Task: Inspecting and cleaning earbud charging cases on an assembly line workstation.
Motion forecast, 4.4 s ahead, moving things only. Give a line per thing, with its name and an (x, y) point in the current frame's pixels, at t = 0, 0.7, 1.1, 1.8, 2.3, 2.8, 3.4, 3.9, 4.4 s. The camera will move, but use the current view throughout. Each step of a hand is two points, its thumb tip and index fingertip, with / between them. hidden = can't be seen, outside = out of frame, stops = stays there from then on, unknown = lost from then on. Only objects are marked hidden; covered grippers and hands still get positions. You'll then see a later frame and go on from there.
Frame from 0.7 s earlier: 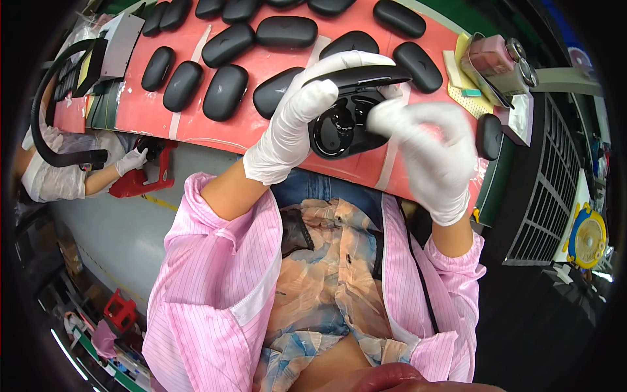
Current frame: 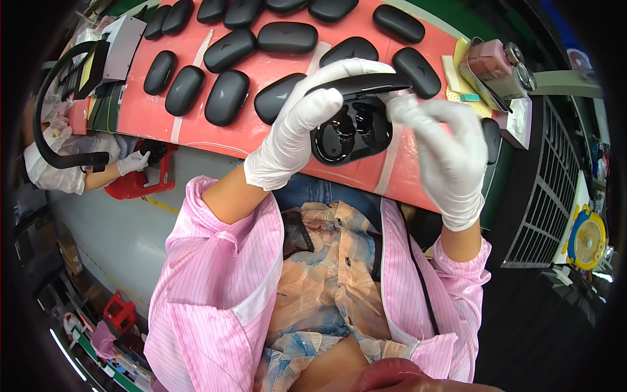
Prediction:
black earbud charging case: (353, 118) (353, 121) (362, 136) (359, 143) (348, 138) (349, 141) (354, 150) (358, 143) (356, 137)
small white cleaning wipe: (400, 106) (424, 127) (373, 121) (402, 136) (500, 74) (500, 57) (391, 111) (393, 153) (373, 137)
left hand: (335, 87)/(389, 78) (303, 60)/(373, 78) (326, 70)/(379, 97) (318, 79)/(387, 115) (306, 79)/(371, 112) (314, 84)/(369, 115) (319, 85)/(375, 120) (326, 80)/(381, 116) (328, 73)/(368, 94)
right hand: (414, 125)/(402, 108) (425, 141)/(426, 129) (402, 126)/(386, 119) (409, 149)/(403, 137) (499, 86)/(500, 72) (499, 75)/(495, 62) (415, 128)/(401, 110) (414, 159)/(403, 146) (395, 145)/(381, 134)

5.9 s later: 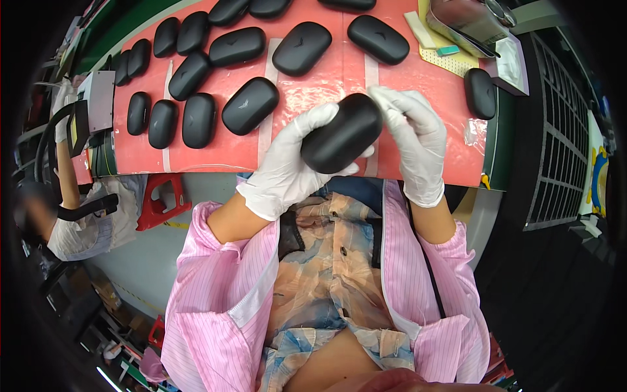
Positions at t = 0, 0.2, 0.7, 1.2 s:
black earbud charging case: (342, 133) (346, 123) (354, 126) (344, 121)
small white cleaning wipe: (375, 93) (386, 101) (383, 97) (378, 92)
left hand: (330, 112)/(363, 106) (356, 147)/(340, 78) (360, 139)/(336, 70) (361, 142)/(337, 72)
right hand: (389, 110)/(381, 85) (401, 107)/(390, 88) (368, 130)/(352, 119) (385, 114)/(377, 88)

